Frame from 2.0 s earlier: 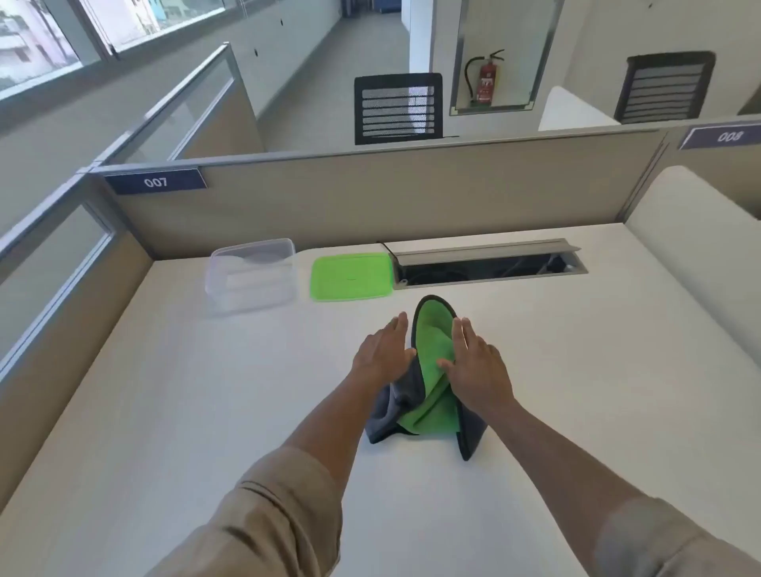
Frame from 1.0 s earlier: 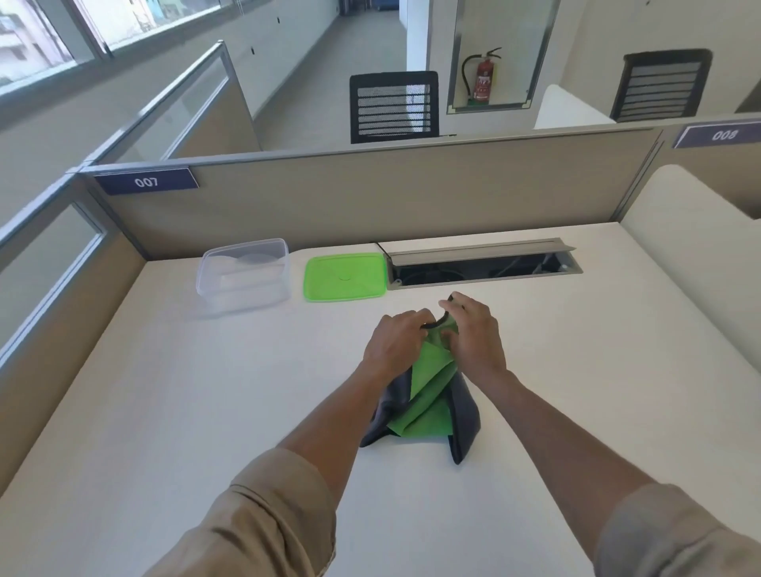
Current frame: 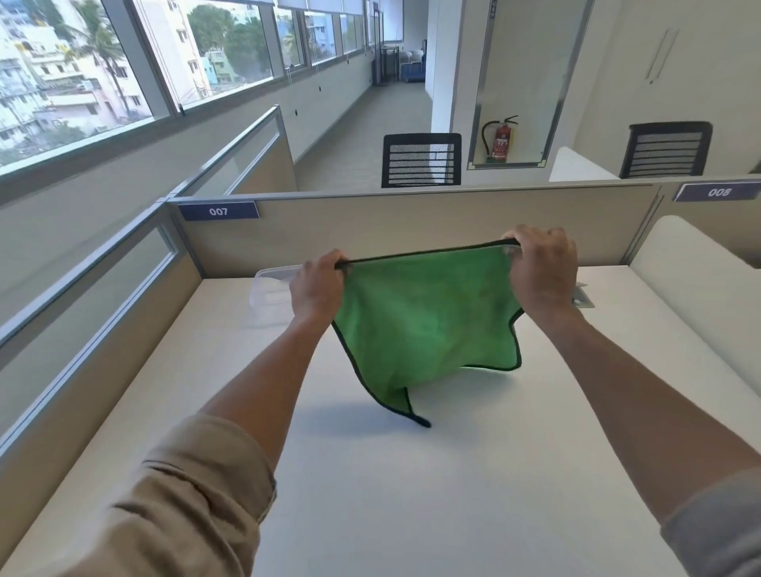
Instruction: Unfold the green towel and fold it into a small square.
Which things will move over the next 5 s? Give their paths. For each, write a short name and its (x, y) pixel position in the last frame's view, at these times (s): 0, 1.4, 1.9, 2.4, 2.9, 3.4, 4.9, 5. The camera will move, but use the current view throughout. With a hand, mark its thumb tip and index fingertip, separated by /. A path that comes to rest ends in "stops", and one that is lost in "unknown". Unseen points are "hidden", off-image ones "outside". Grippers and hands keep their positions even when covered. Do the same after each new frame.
green and grey towel: (426, 315) (397, 416) (402, 401) (402, 395) (400, 400) (406, 399) (424, 400) (426, 399)
left hand: (338, 270)/(346, 267) (290, 410)/(294, 406) (310, 362)/(312, 360) (313, 357)/(317, 354) (322, 357)/(315, 368) (336, 371)/(320, 374) (427, 348)/(409, 328) (438, 354)/(421, 333)
right hand: (521, 246)/(512, 237) (502, 424)/(500, 422) (495, 370)/(493, 366) (487, 362)/(484, 357) (401, 382)/(403, 368) (316, 451)/(328, 422) (423, 411)/(427, 424) (436, 417)/(441, 430)

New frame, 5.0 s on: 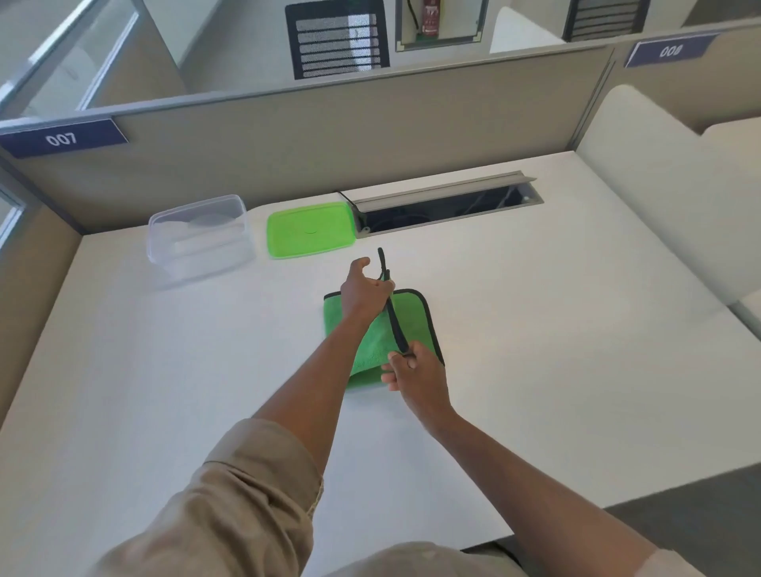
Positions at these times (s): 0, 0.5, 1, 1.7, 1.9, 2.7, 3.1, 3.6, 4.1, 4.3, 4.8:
green and grey towel: (383, 337) (389, 335) (392, 336) (383, 334) (382, 336) (376, 337) (375, 323) (374, 311) stops
left hand: (389, 285)/(367, 263) (417, 303)/(396, 288) (398, 313)/(394, 308) (371, 388)/(360, 355) (355, 392)/(359, 358) (339, 386)/(349, 356) (335, 346)/(330, 341) (328, 301)/(322, 317) (323, 306)/(319, 308) (336, 314)/(348, 297) (361, 326)/(359, 299)
right hand: (396, 356)/(402, 368) (433, 369)/(432, 371) (435, 369)/(437, 360) (427, 376)/(411, 358) (430, 371)/(410, 355) (432, 362)/(415, 344) (414, 334)/(420, 323) (411, 298)/(420, 296) (409, 289)/(419, 289) (409, 290)/(420, 289) (372, 305)/(374, 281)

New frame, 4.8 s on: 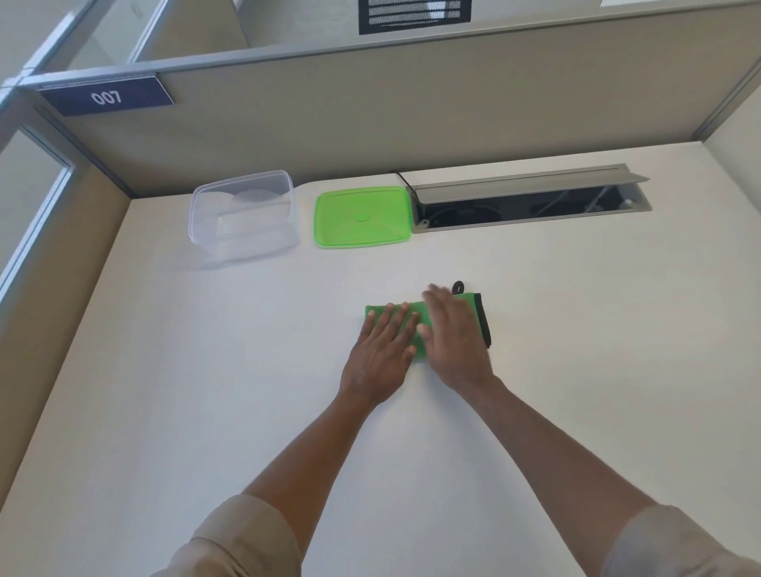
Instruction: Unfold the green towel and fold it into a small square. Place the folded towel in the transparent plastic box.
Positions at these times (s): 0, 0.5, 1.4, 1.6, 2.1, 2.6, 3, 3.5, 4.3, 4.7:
green and grey towel: (423, 326) (419, 331) (426, 335) (426, 342) (401, 354) (292, 305) (218, 241) (177, 175) (198, 190) (201, 194)
left hand: (409, 345)/(410, 312) (402, 337)/(397, 304) (392, 330)/(362, 335) (394, 333)/(375, 342) (370, 338)/(362, 342) (280, 295)/(276, 303) (222, 247)/(218, 258) (189, 196)/(183, 207) (207, 209)/(194, 213) (211, 215)/(195, 206)
right hand: (425, 325)/(431, 295) (418, 342)/(436, 306) (461, 330)/(483, 317) (459, 336)/(480, 330) (442, 344)/(452, 338) (365, 289)/(376, 284) (310, 233)/(318, 228) (266, 178)/(279, 171) (269, 192)/(280, 178) (280, 206)/(280, 181)

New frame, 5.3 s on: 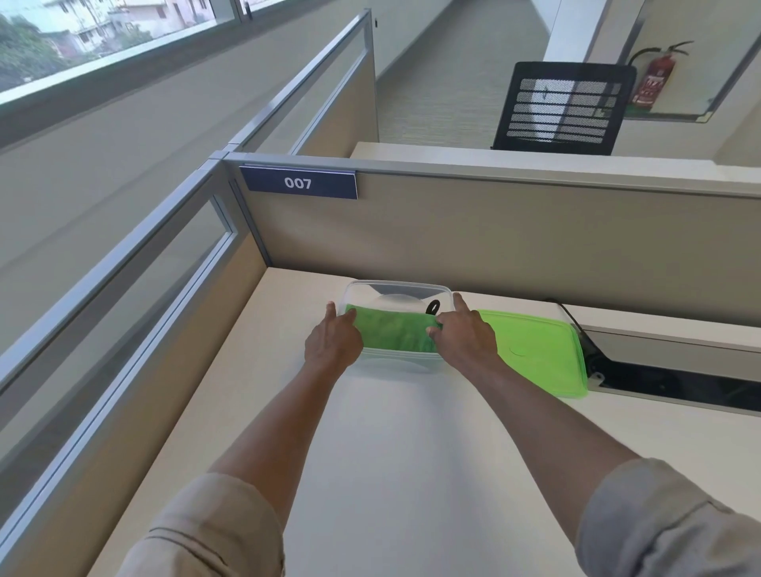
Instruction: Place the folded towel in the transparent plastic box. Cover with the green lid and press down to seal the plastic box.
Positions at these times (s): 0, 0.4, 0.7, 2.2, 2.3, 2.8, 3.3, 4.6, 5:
green plastic lid: (527, 352) (527, 352) (527, 352) (560, 363) (564, 359) (505, 352) (418, 330) (396, 325) (396, 325)
left hand: (344, 332)/(353, 309) (344, 338)/(354, 314) (374, 326)/(371, 298) (502, 364)/(518, 356) (512, 356)/(516, 346) (452, 329)/(432, 312) (372, 323)/(354, 299) (355, 317)/(344, 290) (356, 317)/(345, 288)
right hand: (433, 328)/(443, 327) (433, 335)/(443, 337) (452, 318)/(461, 298) (637, 391)/(624, 377) (644, 385)/(634, 373) (594, 345)/(607, 332) (476, 328)/(487, 309) (440, 318)/(456, 293) (441, 319)/(453, 295)

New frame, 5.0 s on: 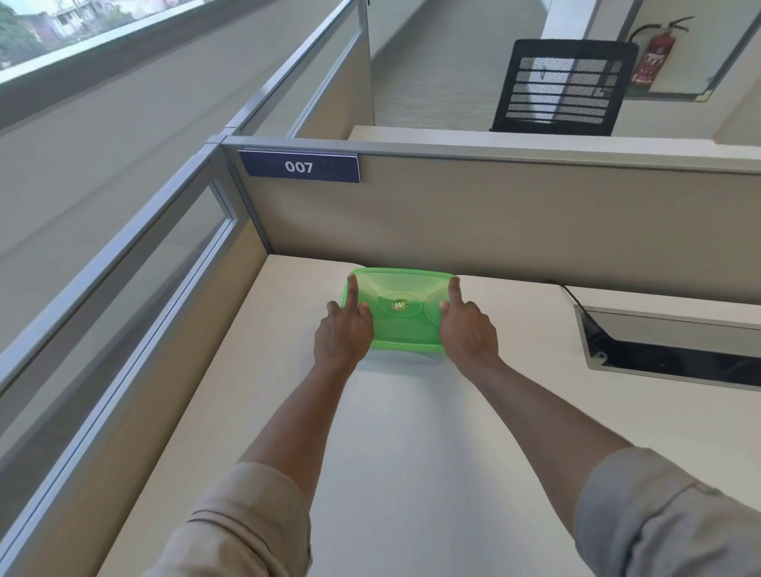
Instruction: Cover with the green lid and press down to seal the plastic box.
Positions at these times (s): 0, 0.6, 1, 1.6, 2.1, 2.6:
left hand: (361, 302)/(350, 273) (361, 302)/(350, 271) (362, 302)/(348, 270) (359, 301)/(345, 269) (388, 296)/(373, 266) (398, 305)/(386, 275)
right hand: (447, 302)/(458, 279) (449, 303)/(459, 278) (448, 303)/(458, 277) (446, 304)/(458, 277) (435, 299)/(457, 270) (424, 309)/(438, 280)

